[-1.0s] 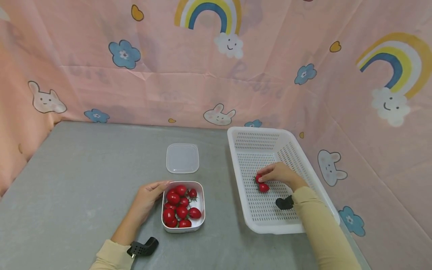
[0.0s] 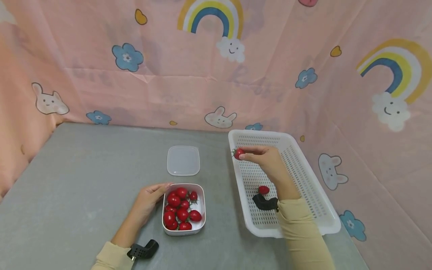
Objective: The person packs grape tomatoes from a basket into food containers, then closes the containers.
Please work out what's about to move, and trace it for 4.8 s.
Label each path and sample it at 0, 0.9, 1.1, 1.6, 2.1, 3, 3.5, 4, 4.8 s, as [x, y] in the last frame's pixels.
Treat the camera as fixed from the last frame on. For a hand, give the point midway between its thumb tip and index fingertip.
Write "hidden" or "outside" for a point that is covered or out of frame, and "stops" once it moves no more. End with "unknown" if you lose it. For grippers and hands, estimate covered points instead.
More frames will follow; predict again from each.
red grape tomato: [239, 154] [204, 173] [202, 172] [193, 183] [188, 197] [197, 206] stops
right hand: [245, 152] [209, 170] [207, 171] [199, 181] [193, 195] [198, 186] [212, 177] [239, 168] [266, 178]

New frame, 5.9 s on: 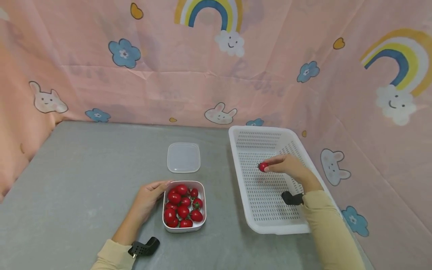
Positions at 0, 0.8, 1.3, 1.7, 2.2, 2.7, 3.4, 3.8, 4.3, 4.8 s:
red grape tomato: [263, 167] [226, 159] [206, 171] [200, 180] [192, 195] stops
left hand: [178, 182] [177, 182] [178, 183] [178, 183] [178, 183] [178, 183] [180, 182] [172, 166] [172, 153] [172, 153]
right hand: [268, 166] [235, 158] [214, 168] [206, 179] [198, 193] [196, 196] [209, 149] [208, 150] [208, 154] [205, 154]

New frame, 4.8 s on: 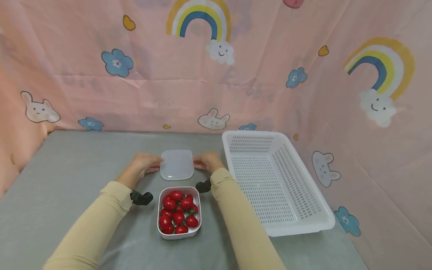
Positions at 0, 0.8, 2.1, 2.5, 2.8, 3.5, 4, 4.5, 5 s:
translucent square plastic lid: [177, 164] [172, 163] [179, 180] [181, 193] [179, 201] [180, 207] stops
left hand: [166, 159] [163, 158] [165, 182] [167, 195] [167, 201] [168, 202] [168, 206] [170, 213] [166, 196]
right hand: [199, 159] [196, 155] [210, 180] [209, 191] [206, 197] [205, 202] [205, 208] [205, 215] [207, 194]

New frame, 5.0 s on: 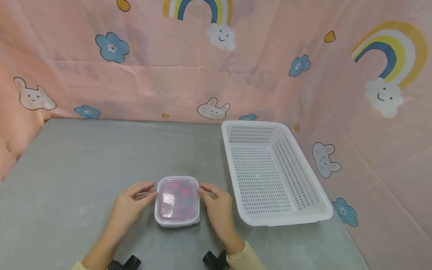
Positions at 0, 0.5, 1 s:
left hand: [164, 187] [171, 179] [167, 203]
right hand: [204, 185] [201, 180] [202, 208]

